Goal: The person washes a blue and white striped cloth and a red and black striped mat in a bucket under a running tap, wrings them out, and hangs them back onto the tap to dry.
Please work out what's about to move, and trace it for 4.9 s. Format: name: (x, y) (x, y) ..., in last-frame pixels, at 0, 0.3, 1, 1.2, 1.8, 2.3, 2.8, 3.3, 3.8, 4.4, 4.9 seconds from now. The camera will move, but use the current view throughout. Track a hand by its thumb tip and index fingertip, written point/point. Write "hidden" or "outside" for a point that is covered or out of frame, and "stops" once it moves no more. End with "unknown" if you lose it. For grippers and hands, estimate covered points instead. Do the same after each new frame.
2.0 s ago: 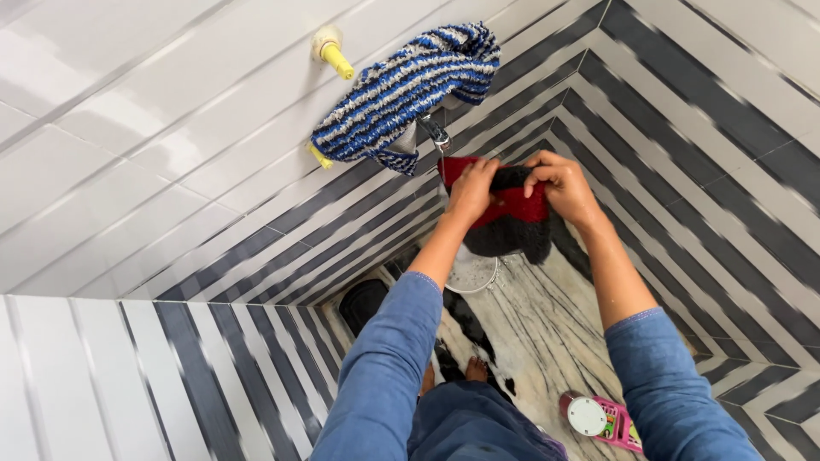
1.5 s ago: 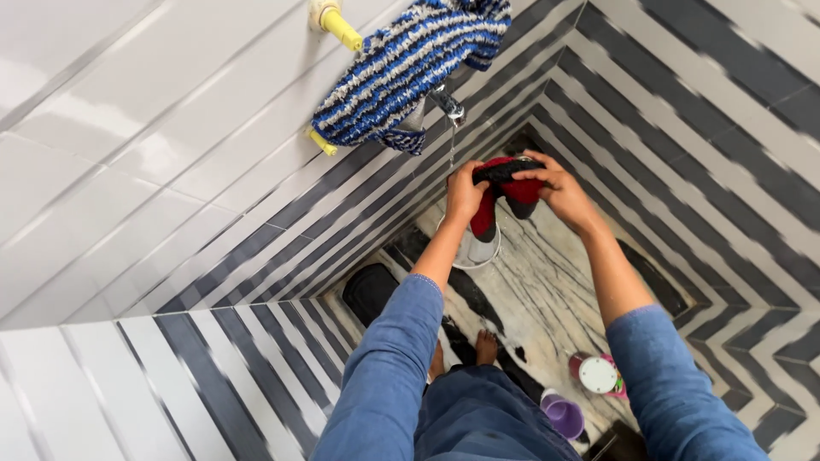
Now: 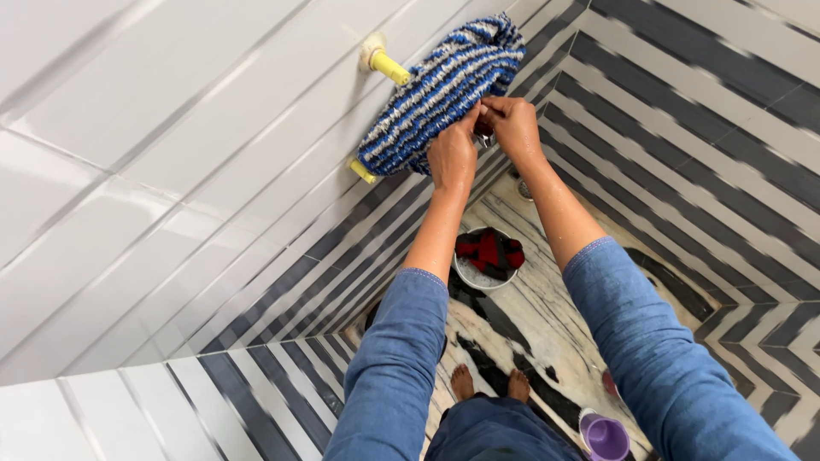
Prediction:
red and black striped mat: (488, 252) (488, 252) (488, 252) (488, 252) (488, 252) (488, 252) (481, 247) (473, 249) (478, 253) (485, 258) (466, 250)
left hand: (468, 125)/(477, 105) (473, 143)/(470, 102) (514, 204)/(513, 165) (516, 208)/(515, 170) (495, 233)/(495, 202) (482, 260)/(480, 235) (477, 275)/(478, 254) (467, 259)/(472, 247) (467, 255)/(467, 254) (484, 242)/(480, 236) (459, 257)/(458, 257)
right hand: (481, 107)/(477, 103) (498, 143)/(498, 127) (554, 189)/(549, 175) (552, 197)/(548, 182) (555, 225)/(554, 213) (535, 248)/(534, 237) (487, 275)/(485, 257) (477, 272)/(474, 258) (479, 262)/(478, 262) (492, 244)/(490, 232) (477, 271)/(470, 257)

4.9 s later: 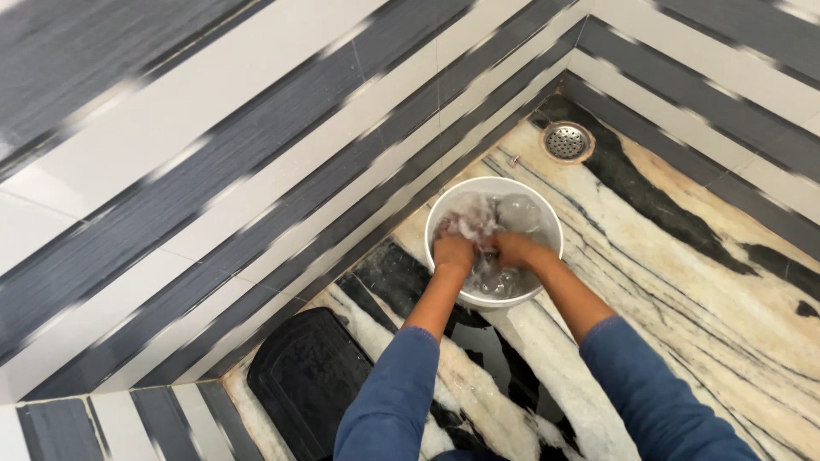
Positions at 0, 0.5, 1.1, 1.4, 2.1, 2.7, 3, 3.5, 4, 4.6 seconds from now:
red and black striped mat: (477, 238) (486, 231) (506, 218) (489, 239) (499, 237) (508, 236) (505, 238) (494, 220) (504, 241) (495, 225)
left hand: (466, 250)/(464, 252) (472, 249)/(472, 248) (491, 165)/(497, 160) (474, 222)/(478, 208) (467, 258)/(470, 213) (489, 245)/(476, 206) (472, 255)/(483, 206) (459, 251)/(476, 232) (482, 269)/(484, 201) (470, 270)/(483, 228)
right hand: (497, 272)/(484, 249) (499, 256)/(497, 253) (526, 180)/(519, 158) (494, 242)/(486, 212) (494, 255)/(492, 254) (536, 207)/(519, 194) (535, 259)/(508, 258) (504, 267)/(505, 267) (519, 219)/(512, 211) (523, 263)/(501, 262)

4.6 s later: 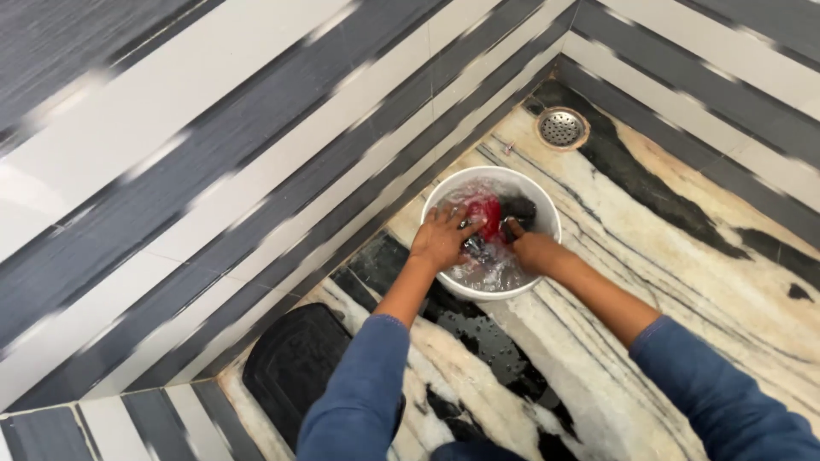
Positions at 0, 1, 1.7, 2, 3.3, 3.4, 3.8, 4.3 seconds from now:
red and black striped mat: (493, 219) (520, 246) (691, 203) hidden hidden outside outside outside
left hand: (470, 265)/(482, 222) (512, 354)/(503, 287) (644, 281)/(556, 69) unknown
right hand: (521, 255)/(499, 255) (551, 286)/(540, 269) (762, 72)/(733, 58) unknown

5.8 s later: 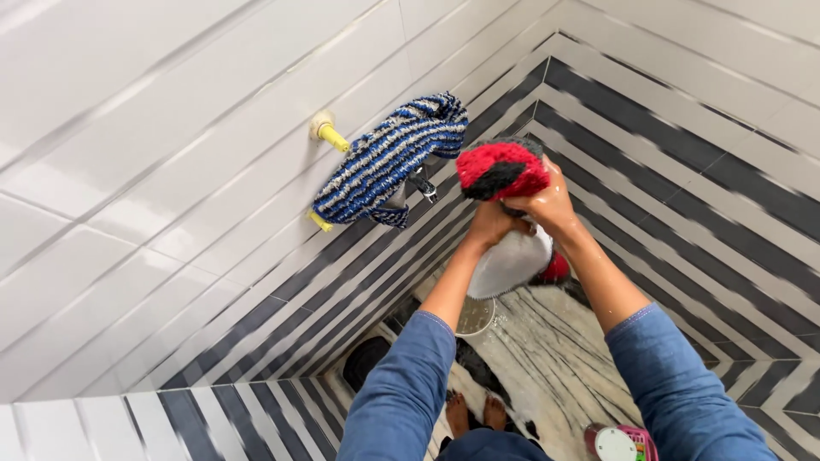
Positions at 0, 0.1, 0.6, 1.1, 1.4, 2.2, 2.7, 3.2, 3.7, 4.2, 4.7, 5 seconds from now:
red and black striped mat: (507, 209) (504, 217) (483, 191) (513, 188) (541, 189) (537, 170) (531, 190) (517, 195) (552, 202) (534, 251) (535, 193) (509, 210)
left hand: (533, 230)/(530, 193) (526, 231)/(525, 197) (519, 213)/(505, 192) (553, 196)/(494, 185) (560, 201)/(520, 164) (545, 180)/(525, 171) (519, 190)/(512, 207) (520, 199)/(507, 201) (545, 255)/(531, 206) (498, 206)/(523, 188) (495, 221)/(488, 209) (493, 225)/(483, 203)
right hand: (503, 198)/(510, 159) (495, 198)/(502, 158) (568, 215)/(534, 213) (563, 229)/(561, 223) (562, 237)/(550, 231) (587, 207)/(560, 198) (545, 226)/(551, 205) (552, 236)/(553, 214) (537, 207)/(536, 194) (521, 251)/(517, 226) (508, 204)/(498, 187) (505, 212)/(506, 187)

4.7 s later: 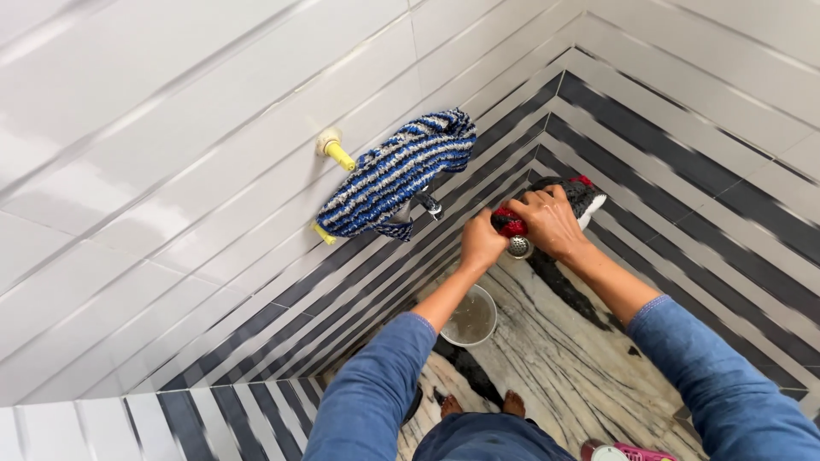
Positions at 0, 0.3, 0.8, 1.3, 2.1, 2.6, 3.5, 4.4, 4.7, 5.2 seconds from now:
red and black striped mat: (545, 210) (518, 226) (538, 204) (522, 235) (487, 195) (490, 218) (540, 171) (520, 205) (514, 209) (493, 212)
left hand: (503, 235)/(496, 223) (502, 240)/(492, 217) (545, 254)/(508, 197) (533, 265)/(536, 226) (523, 211)/(509, 201) (509, 212)/(492, 203) (540, 186)/(544, 200) (514, 228)/(505, 199) (511, 231)/(493, 198) (501, 222)/(485, 212)
right hand: (516, 221)/(507, 204) (514, 228)/(515, 204) (515, 222)/(526, 202) (509, 242)/(503, 203) (587, 216)/(579, 216) (557, 221)/(554, 202) (527, 271)/(520, 263) (476, 278)/(479, 271) (472, 286)/(472, 283) (514, 291)/(498, 285)

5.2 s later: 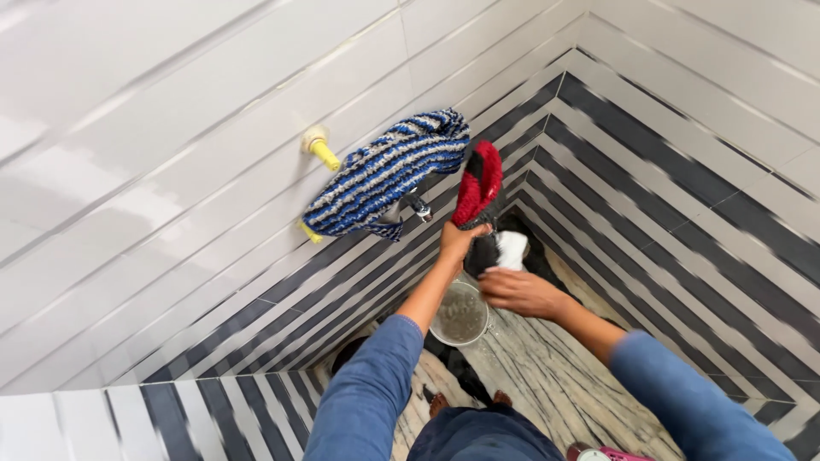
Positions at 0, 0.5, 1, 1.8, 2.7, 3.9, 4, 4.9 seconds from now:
red and black striped mat: (484, 218) (488, 222) (488, 229) (490, 234) (494, 242) (524, 320) (521, 335) (488, 261)
left hand: (491, 228)/(476, 217) (499, 219)/(492, 208) (495, 227)/(491, 222) (509, 228)/(503, 228) (514, 240)/(500, 231) (511, 245)/(598, 192) (543, 267)/(582, 230) (491, 164)/(482, 165)
right hand: (501, 298)/(485, 292) (509, 232)/(513, 219) (525, 226)/(518, 217) (549, 218)/(545, 207) (570, 217)/(571, 221) (538, 301)/(512, 248) (544, 310)/(518, 254) (483, 203)/(495, 196)

